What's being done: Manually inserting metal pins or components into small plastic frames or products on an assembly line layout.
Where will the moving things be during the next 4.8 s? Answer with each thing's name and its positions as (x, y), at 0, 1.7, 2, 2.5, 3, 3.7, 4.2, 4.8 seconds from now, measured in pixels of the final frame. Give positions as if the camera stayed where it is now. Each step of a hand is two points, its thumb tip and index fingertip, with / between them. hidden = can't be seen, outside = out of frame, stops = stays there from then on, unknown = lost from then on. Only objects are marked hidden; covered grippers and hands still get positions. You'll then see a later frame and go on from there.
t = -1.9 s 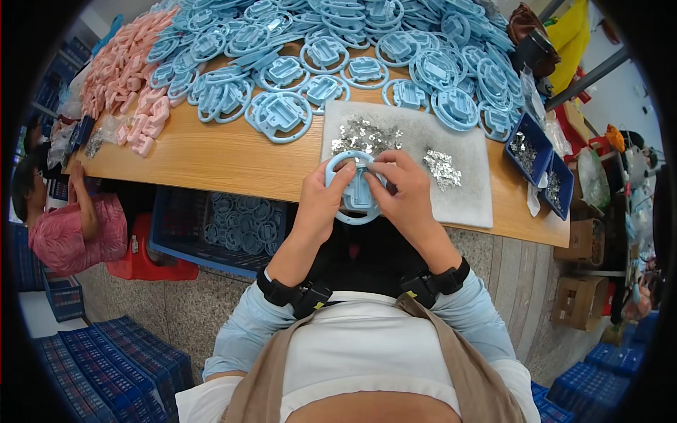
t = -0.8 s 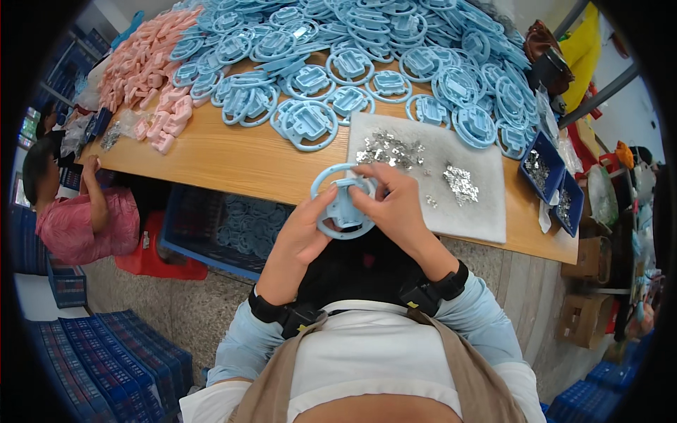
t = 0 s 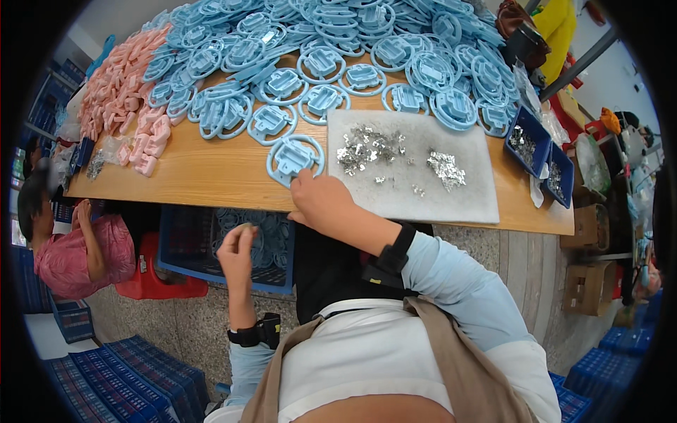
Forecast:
light blue plastic ring frame: (295, 160) (352, 202) (339, 195) (357, 199) (362, 203) (357, 201) stops
thin metal hand tool with dark handle: hidden (405, 174) (397, 163) (383, 158) (382, 177) (371, 179) (363, 189) (362, 190)
left hand: (248, 230)/(249, 224) (338, 186)/(346, 180) (322, 184)/(326, 178) (344, 175)/(351, 176) (347, 175)/(358, 177) (356, 192)/(355, 184) (351, 191)/(351, 185) (351, 190)/(350, 185)
right hand: (292, 215)/(304, 194) (403, 179)/(403, 175) (400, 175)/(403, 172) (362, 172)/(362, 162) (366, 184)/(364, 172) (368, 183)/(362, 174) (383, 216)/(369, 188) (383, 215)/(369, 189)

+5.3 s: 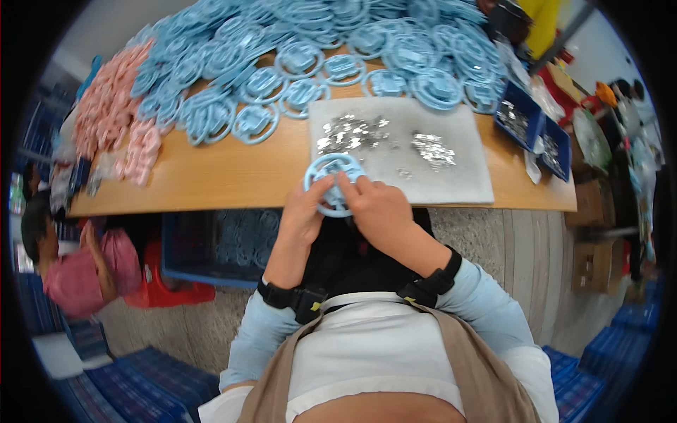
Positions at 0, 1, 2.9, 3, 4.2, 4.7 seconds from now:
light blue plastic ring frame: (335, 185) (332, 186) (349, 198) stops
thin metal hand tool with dark handle: (374, 169) (421, 153) (333, 173) (330, 174) (347, 185) hidden
left hand: (329, 175)/(331, 171) (311, 180)/(319, 169) (335, 185)/(343, 177) stops
right hand: (357, 201)/(342, 177) (430, 163)/(432, 159) (353, 181)/(349, 174) (352, 183)/(347, 176) (357, 204)/(348, 178) (374, 209)/(355, 186)

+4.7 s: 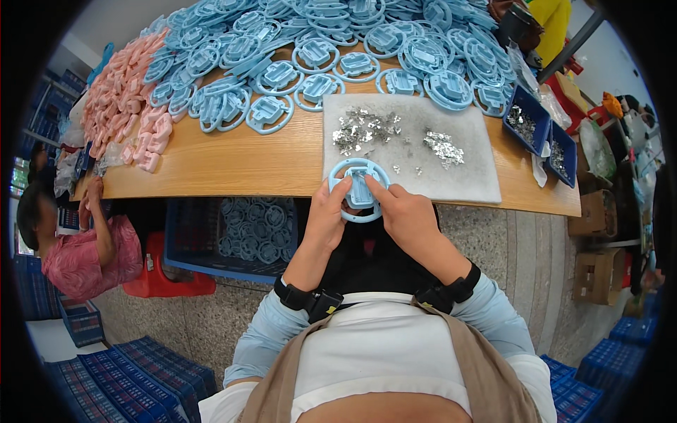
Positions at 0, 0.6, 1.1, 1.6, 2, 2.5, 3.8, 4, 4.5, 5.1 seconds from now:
light blue plastic ring frame: (359, 190) (358, 188) (363, 214) (363, 214) (363, 208) (370, 203) (363, 221) (357, 221) (299, 237) hidden
thin metal hand tool with dark handle: hidden hidden (383, 183) (413, 153) (400, 147) (381, 185) (384, 180) (384, 179) (323, 202) (384, 153)
left hand: (347, 178)/(352, 170) (347, 174)/(354, 168) (352, 194)/(361, 194) (351, 195)/(356, 193) (354, 187)/(356, 182) (362, 179)/(364, 171) (357, 197)/(342, 173) (346, 201)/(342, 185) (282, 221)/(288, 217) (284, 115)/(266, 99)
right hand: (385, 203)/(368, 180) (375, 200)/(366, 174) (387, 200)/(377, 181) (411, 159)/(409, 150) (404, 156)/(405, 152) (384, 188)/(381, 182) (374, 203)/(370, 185) (368, 208)/(364, 186) (333, 208)/(329, 189) (383, 156)/(378, 147)

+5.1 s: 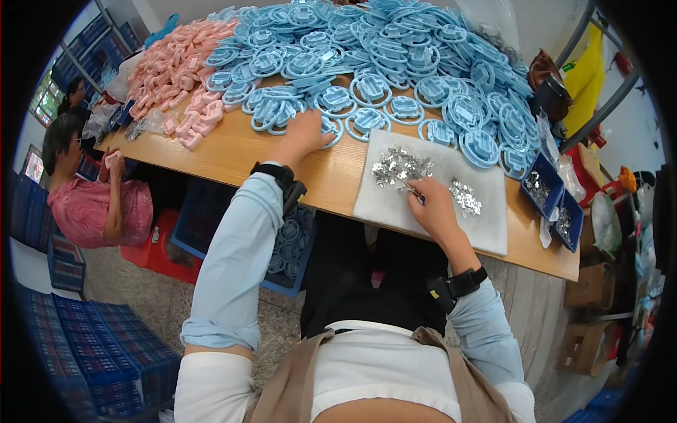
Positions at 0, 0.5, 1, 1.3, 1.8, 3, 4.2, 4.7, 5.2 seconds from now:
light blue plastic ring frame: (322, 130) (328, 168) (331, 184) (339, 191) (389, 213) (390, 211) (394, 210) (385, 244) (386, 229)
thin metal hand tool with dark handle: (414, 191) (418, 190) (395, 193) (419, 198) (410, 191) (387, 187) (412, 188) (407, 207) (422, 203)
left hand: (331, 136)/(318, 117) (321, 175)/(319, 141) (320, 196)/(329, 159) (326, 205)/(337, 161) (380, 223)/(386, 178) (390, 225)/(384, 190) (402, 225)/(393, 185) (379, 229)/(384, 230) (374, 230)/(377, 215)
right hand: (412, 194)/(409, 186) (413, 194)/(414, 184) (417, 192)/(412, 191) (413, 197)/(417, 197) (406, 197)/(406, 188) (397, 196)/(392, 187) (404, 195)/(405, 180) (393, 233)/(393, 213) (420, 215)/(418, 206)

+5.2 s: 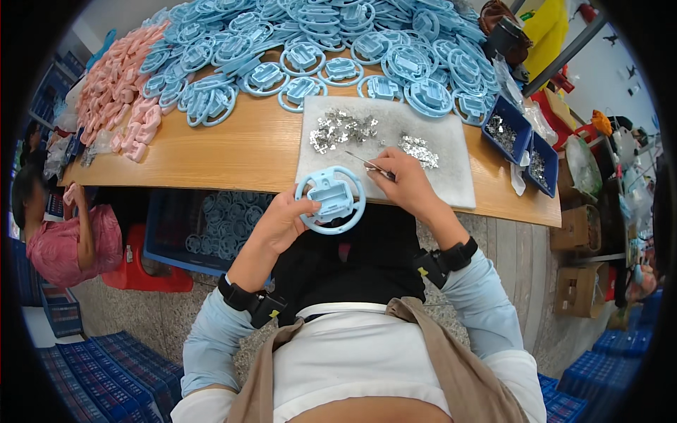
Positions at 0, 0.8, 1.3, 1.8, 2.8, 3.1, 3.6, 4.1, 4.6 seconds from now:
light blue plastic ring frame: (331, 200) (328, 198) (331, 196) (332, 189) (337, 197) (338, 211) (341, 202) (352, 200) (350, 204)
thin metal hand tool with dark handle: (370, 165) (347, 167) (321, 179) (335, 177) (365, 173) (367, 190) (393, 166) (365, 178) (364, 178)
left hand: (320, 204)/(323, 187) (320, 180)/(327, 177) (328, 187)/(324, 177) (323, 180)/(324, 170) (317, 176)/(333, 176) (325, 188)/(337, 193) (334, 177)/(339, 181) (343, 175)/(348, 178) (346, 178)/(351, 182)
right hand: (370, 178)/(367, 169) (343, 176)/(345, 171) (340, 186)/(337, 176) (357, 199)/(344, 177) (363, 189)/(359, 170) (366, 202)/(360, 182) (397, 172)/(396, 167) (366, 185)/(365, 178) (366, 192)/(365, 184)

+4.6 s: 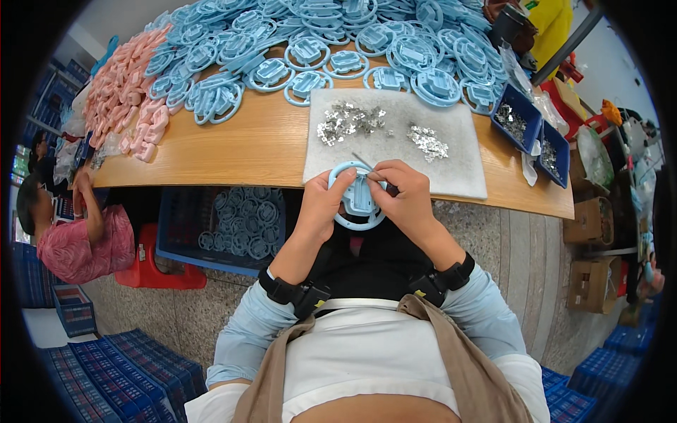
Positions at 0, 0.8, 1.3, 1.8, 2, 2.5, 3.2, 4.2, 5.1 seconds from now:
light blue plastic ring frame: (358, 196) (358, 196) (358, 198) (358, 198) (356, 199) (356, 198) (350, 197) (351, 197) (306, 204)
thin metal hand tool with dark handle: (371, 169) (375, 167) (364, 181) (365, 181) (366, 190) (366, 194) (368, 198) (378, 163) (376, 165)
left hand: (353, 170)/(358, 174) (353, 174)/(359, 176) (354, 176)/(358, 179) (354, 176)/(357, 178) (353, 176)/(357, 179) (353, 174)/(358, 176) (345, 176)/(351, 176) (344, 181)/(351, 187) (291, 194)/(299, 188)
right hand: (373, 183)/(373, 176) (372, 185)/(375, 179) (374, 191)/(373, 180) (374, 191)/(374, 179) (373, 193)/(373, 182) (372, 193)/(372, 181) (367, 189)/(364, 177) (364, 189)/(371, 168) (358, 167)/(360, 151)

